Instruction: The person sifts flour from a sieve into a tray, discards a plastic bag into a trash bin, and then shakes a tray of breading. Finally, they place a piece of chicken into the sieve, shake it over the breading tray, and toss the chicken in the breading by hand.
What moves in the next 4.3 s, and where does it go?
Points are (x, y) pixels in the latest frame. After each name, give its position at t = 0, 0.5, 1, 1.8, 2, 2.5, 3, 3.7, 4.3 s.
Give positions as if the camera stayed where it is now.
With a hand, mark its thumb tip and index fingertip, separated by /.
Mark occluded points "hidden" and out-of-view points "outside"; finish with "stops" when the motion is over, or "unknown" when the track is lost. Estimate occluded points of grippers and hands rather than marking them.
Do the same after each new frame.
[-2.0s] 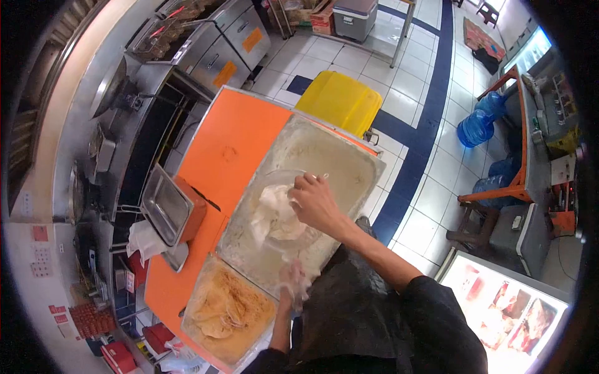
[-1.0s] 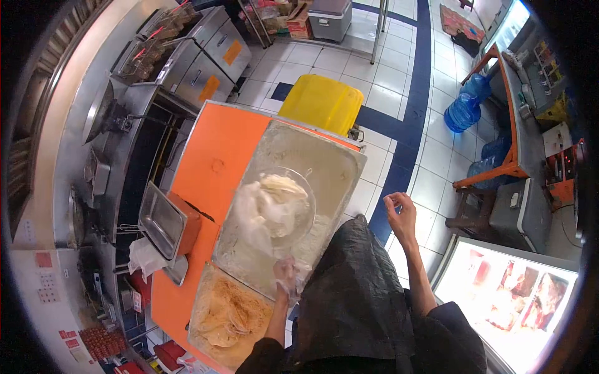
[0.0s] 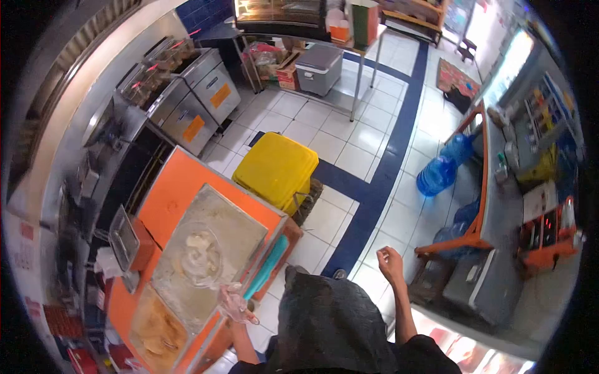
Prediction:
round metal sieve: (202, 255) (199, 231) (203, 242) (226, 182) (246, 194) (298, 130) (286, 150) (263, 160) (263, 159)
flour-coated white plastic bag: (201, 255) (194, 193) (190, 170) (228, 118) (237, 107) (260, 81) hidden hidden hidden
yellow trash bin lid: (276, 171) (276, 171) (276, 171) (247, 191) (257, 165) (243, 165) (245, 163) (236, 178) (241, 177)
left hand: (234, 291)/(228, 282) (253, 237)/(237, 238) (258, 221)/(247, 227) (276, 160)/(277, 159) (307, 167)/(303, 175) (344, 126)/(349, 126) (312, 147)/(313, 151) (276, 160)/(278, 162) (277, 161)/(278, 163)
right hand: (377, 250)/(379, 250) (338, 181)/(341, 183) (331, 135)/(335, 138) (289, 134)/(290, 139) (261, 132)/(263, 143) (239, 134)/(241, 140) (243, 127)/(242, 132) (248, 134)/(243, 136) (253, 134)/(245, 136)

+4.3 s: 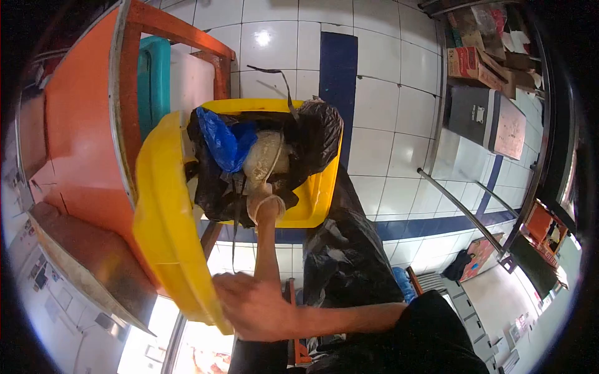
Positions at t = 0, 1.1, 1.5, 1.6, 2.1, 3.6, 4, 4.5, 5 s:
round metal sieve: (266, 159) (264, 186) (256, 181) (259, 192) (301, 293) hidden (153, 173) stops
yellow trash bin lid: (175, 220) (165, 226) (178, 236) (159, 262) (161, 298) (174, 250) (257, 191) (236, 199) (236, 199)
left hand: (273, 196)/(273, 194) (280, 219)/(279, 217) (285, 223)/(284, 222) (287, 231)/(286, 229) (309, 302)/(309, 299) (269, 281)/(269, 274) (280, 249)/(283, 246) (264, 228)/(272, 227) (256, 200)/(264, 202)
right hand: (226, 308)/(211, 285) (216, 314)/(197, 287) (231, 315)/(215, 304) (223, 319)/(209, 312) (249, 290)/(258, 276) (230, 302)/(221, 293) (305, 190)/(310, 191) (304, 163)/(300, 174) (302, 166)/(295, 170)

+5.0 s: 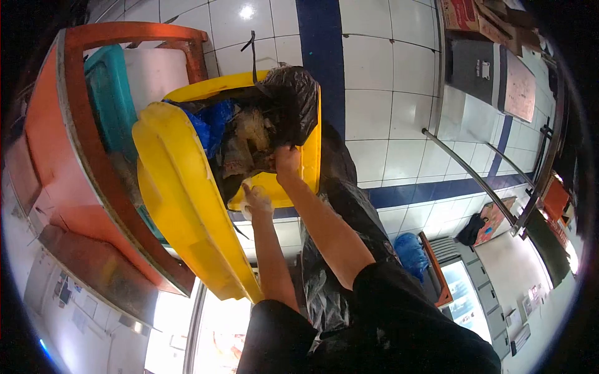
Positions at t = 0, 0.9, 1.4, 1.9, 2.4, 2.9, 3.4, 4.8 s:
black trash bag liner: (267, 131) (268, 160) (257, 174) (265, 172) (262, 171) (283, 147) (269, 145) (287, 146)
left hand: (241, 182)/(252, 182) (262, 212)/(259, 208) (292, 226)/(290, 225) (286, 238)/(290, 232) (297, 243)/(287, 241) (301, 238)/(302, 242) (307, 213)/(306, 219) (302, 194)/(306, 194)
right hand: (284, 139)/(278, 145) (337, 190)/(337, 199) (251, 164)/(263, 126) (277, 158)/(271, 144) (287, 151)/(277, 140) (329, 86)/(325, 93) (317, 72)/(311, 77) (314, 129)/(308, 131)

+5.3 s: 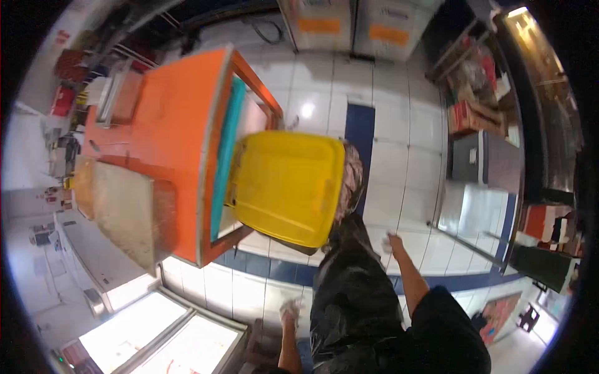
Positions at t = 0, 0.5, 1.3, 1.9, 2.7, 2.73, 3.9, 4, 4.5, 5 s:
orange-stained clear plastic bag: hidden hidden (83, 183) (83, 183) (81, 169) (79, 171) (73, 171) (69, 172) (79, 176) (81, 187)
left hand: (293, 301)/(294, 300) (279, 318)/(283, 310) (144, 339)/(145, 326) (71, 244)/(75, 241) (76, 174)/(79, 172) (74, 175)/(78, 173) (82, 179)/(84, 177) (74, 181)/(77, 178) (69, 175)/(73, 170) (74, 188)/(76, 181)
right hand: (386, 229)/(384, 232) (373, 245)/(376, 242) (172, 348)/(172, 344) (95, 263)/(96, 261) (77, 215)/(78, 216) (76, 215)/(78, 215) (55, 179)/(56, 178) (54, 181)/(55, 180) (78, 190)/(79, 189) (77, 197)/(78, 196)

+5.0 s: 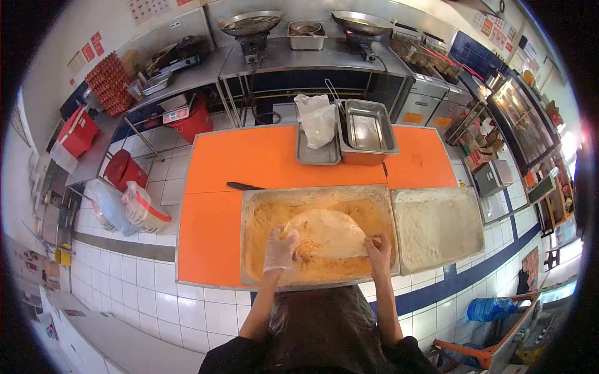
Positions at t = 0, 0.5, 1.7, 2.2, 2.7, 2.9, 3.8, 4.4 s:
orange-stained clear plastic bag: (325, 234) (307, 231) (302, 212) (305, 216) (305, 217) (305, 219) (367, 236) (512, 239)
left hand: (296, 238)/(287, 228) (269, 236)/(269, 237) (261, 213)/(263, 217) (264, 217)/(267, 219) (265, 214)/(267, 212) (268, 213)/(269, 208) (345, 227)/(341, 221) (477, 251)/(475, 248)
right hand: (366, 237)/(369, 234) (340, 226)/(341, 217) (337, 204)/(341, 195) (349, 207)/(349, 206) (343, 209)/(344, 206) (346, 215)/(345, 211) (391, 237)/(393, 233) (526, 246)/(528, 244)

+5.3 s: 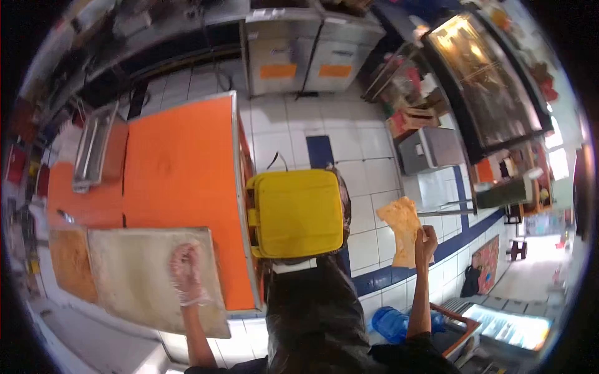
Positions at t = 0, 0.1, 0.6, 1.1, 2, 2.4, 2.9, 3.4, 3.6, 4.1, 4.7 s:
yellow trash bin lid: (297, 213) (297, 213) (297, 213) (294, 211) (284, 236) (284, 236) hidden hidden hidden hidden hidden
orange-stained clear plastic bag: (402, 226) (397, 213) (385, 208) (342, 221) hidden hidden hidden hidden hidden hidden hidden
metal tray of orange breading: (72, 264) (72, 264) (72, 264) (72, 264) (72, 264) (72, 264) (72, 264) (72, 264) (72, 261) (91, 259) (74, 260)
left hand: (195, 248)/(193, 244) (194, 250)/(193, 244) (299, 294)/(300, 289) (332, 338)/(333, 334) outside outside (158, 370)/(158, 370) (40, 264)/(41, 262) (41, 246)/(42, 243) (57, 250)/(57, 243) (48, 248)/(50, 247)
right hand: (420, 227)/(421, 227) (414, 211)/(415, 211) (398, 204)/(399, 204) (340, 216)/(339, 213) (229, 364)/(231, 358) (145, 362)/(144, 357) (80, 310)/(81, 307) (93, 324)/(95, 319) (103, 320)/(110, 316) (90, 314)/(95, 316) (70, 267)/(78, 274)

